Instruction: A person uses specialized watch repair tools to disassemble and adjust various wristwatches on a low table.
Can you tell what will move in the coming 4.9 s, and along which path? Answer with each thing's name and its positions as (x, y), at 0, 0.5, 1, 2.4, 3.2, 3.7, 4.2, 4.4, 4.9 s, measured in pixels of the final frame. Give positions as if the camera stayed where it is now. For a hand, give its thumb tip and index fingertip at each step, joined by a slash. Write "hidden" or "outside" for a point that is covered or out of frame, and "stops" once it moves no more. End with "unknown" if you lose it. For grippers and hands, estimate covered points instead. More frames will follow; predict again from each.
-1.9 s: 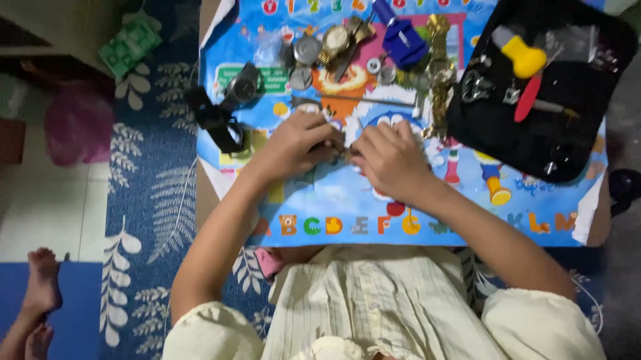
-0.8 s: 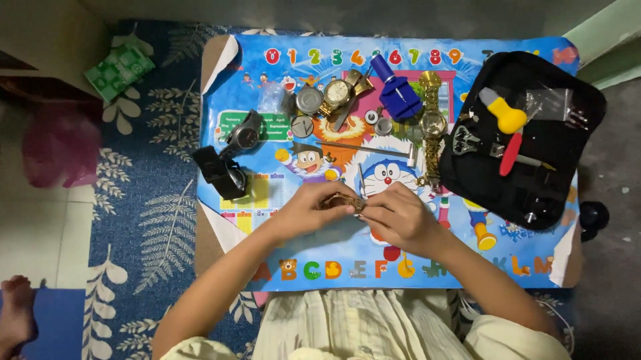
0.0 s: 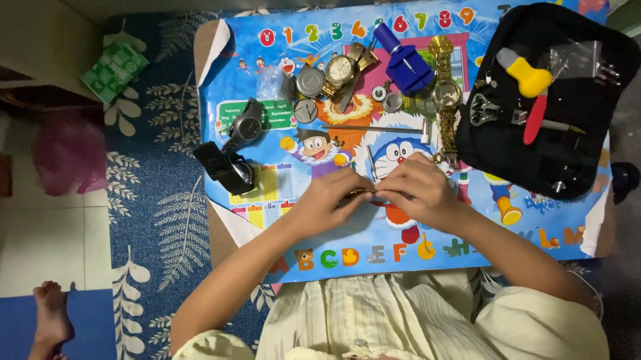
gold metal-band wristwatch: (359, 194) (359, 191) (360, 192) (353, 184) (351, 183) (353, 184) (365, 199) stops
thin metal pin punch: (372, 163) (372, 163) (372, 163) (372, 163) (380, 175) (381, 175) hidden hidden hidden
right hand: (381, 188)/(378, 189) (382, 186)/(377, 184) (384, 187)/(384, 184) (371, 183)/(381, 159) (373, 171)/(378, 156) (387, 169)/(383, 169) (399, 170)/(394, 170) (397, 180)/(393, 181) (394, 184)/(393, 185)

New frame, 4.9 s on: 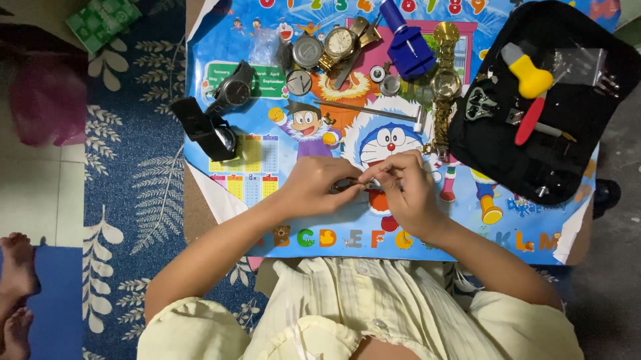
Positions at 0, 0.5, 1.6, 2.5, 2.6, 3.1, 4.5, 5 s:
gold metal-band wristwatch: (348, 184) (348, 181) (352, 182) (335, 162) (323, 156) (241, 117) (271, 118) (264, 119)
thin metal pin punch: hidden hidden hidden (350, 144) (338, 134) hidden hidden hidden
left hand: (360, 185)/(360, 182) (358, 183)/(360, 179) (361, 184)/(358, 179) (349, 164)/(350, 158) (344, 155)/(344, 147) (260, 108)/(257, 98) (282, 118)/(282, 112) (276, 114)/(273, 103)
right hand: (380, 170)/(378, 172) (379, 170)/(382, 173) (366, 158)/(372, 166) (370, 162)/(375, 135) (374, 153)/(375, 129) (316, 83)/(315, 86) (302, 82)/(301, 76) (302, 87)/(302, 76)

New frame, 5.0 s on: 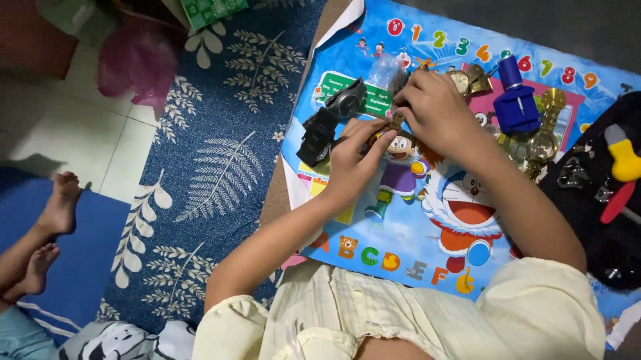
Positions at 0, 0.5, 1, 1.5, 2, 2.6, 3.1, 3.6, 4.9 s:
gold metal-band wristwatch: (379, 134) (382, 144) (390, 149) (425, 199) (416, 189) (413, 187) (411, 188) (413, 188) (428, 194)
thin metal pin punch: hidden (389, 124) (396, 130) (413, 156) (429, 183) (426, 180) (425, 182) (425, 182) hidden
left hand: (393, 133)/(393, 122) (397, 137)/(400, 132) (404, 149)/(402, 147) (432, 196)/(432, 192) (429, 189)/(425, 186) (424, 187)/(425, 183) (422, 187)/(421, 184) (424, 187)/(422, 184) (436, 193)/(437, 190)
right hand: (400, 111)/(404, 102) (403, 107)/(403, 102) (401, 99)/(401, 101) (419, 99)/(417, 98) (490, 108)/(500, 103) (551, 161)/(560, 161) (560, 175)/(585, 132) (544, 188)/(570, 194) (439, 198)/(440, 200)

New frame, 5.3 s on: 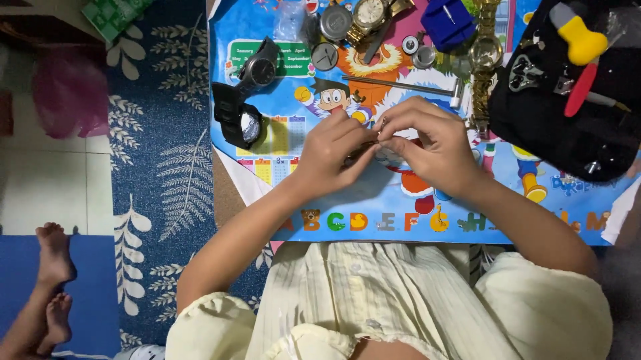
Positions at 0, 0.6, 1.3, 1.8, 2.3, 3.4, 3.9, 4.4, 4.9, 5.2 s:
gold metal-band wristwatch: (364, 149) (375, 153) (366, 157) (373, 162) (375, 162) (358, 151) (357, 152) (350, 142) (328, 114) (336, 130)
left hand: (380, 142)/(378, 138) (382, 148)/(381, 144) (378, 156)/(376, 153) (381, 161)/(381, 156) (383, 162)/(381, 157) (377, 151)/(377, 147) (378, 152)/(379, 148) (364, 141)/(368, 139) (338, 112)/(341, 109) (351, 124)/(350, 119)
right hand: (380, 138)/(378, 140) (387, 130)/(389, 134) (412, 140)/(408, 140) (392, 153)/(389, 149) (392, 152)/(390, 151) (377, 155)/(376, 139) (373, 154)/(372, 143) (372, 152)/(372, 116) (357, 155)/(362, 137) (358, 152)/(360, 149)

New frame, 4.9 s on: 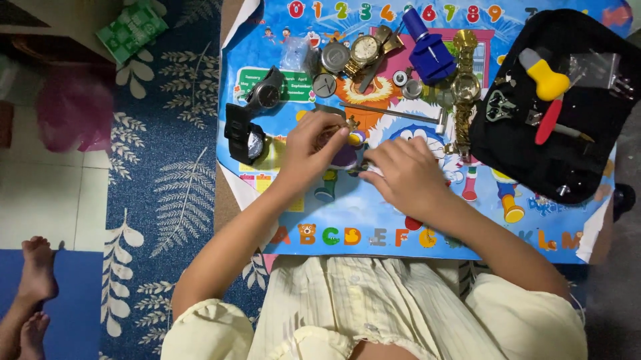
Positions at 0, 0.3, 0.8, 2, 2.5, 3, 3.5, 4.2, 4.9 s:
gold metal-band wristwatch: (337, 130) (343, 146) (354, 154) (353, 153) (354, 155) (355, 157) (352, 157) stops
small metal watchmaker's hammer: (394, 113) (394, 113) (394, 113) (394, 113) (394, 113) (394, 113) (394, 113) (394, 113) (417, 116)
left hand: (346, 128)/(349, 127) (357, 140)/(356, 136) (359, 148)/(355, 148) (356, 150)/(351, 148) (354, 149)/(350, 149) (353, 150)/(351, 149) (355, 151)/(351, 149) (356, 149)/(351, 152) (362, 152)/(358, 150)
right hand: (360, 169)/(366, 153) (362, 167)/(363, 164) (379, 144)/(377, 145) (362, 148)/(370, 152) (370, 146)/(363, 143) (375, 149)/(363, 147) (380, 152)/(367, 145) (362, 120)/(357, 113) (406, 107)/(409, 108)

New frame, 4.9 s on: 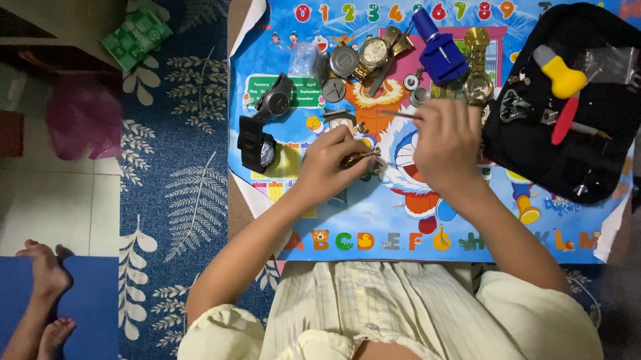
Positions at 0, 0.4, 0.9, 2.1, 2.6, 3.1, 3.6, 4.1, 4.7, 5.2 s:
small metal watchmaker's hammer: (426, 119) (433, 168) (429, 184) (459, 149) (456, 166) (433, 182) (435, 185) (430, 179) (426, 183) (426, 194)
left hand: (371, 157)/(366, 155) (369, 163)/(365, 157) (369, 164)/(363, 159) (368, 162)/(365, 155) (371, 167)/(367, 160) (371, 172)/(365, 166) stops
right hand: (414, 111)/(417, 111) (428, 167)/(428, 175) (457, 204)/(435, 217) (476, 126)/(541, 85) (440, 160)/(431, 161) (415, 173)/(401, 163) (418, 176)/(416, 175) (418, 170)/(413, 170) (414, 175)/(410, 172) (410, 182)/(412, 183)

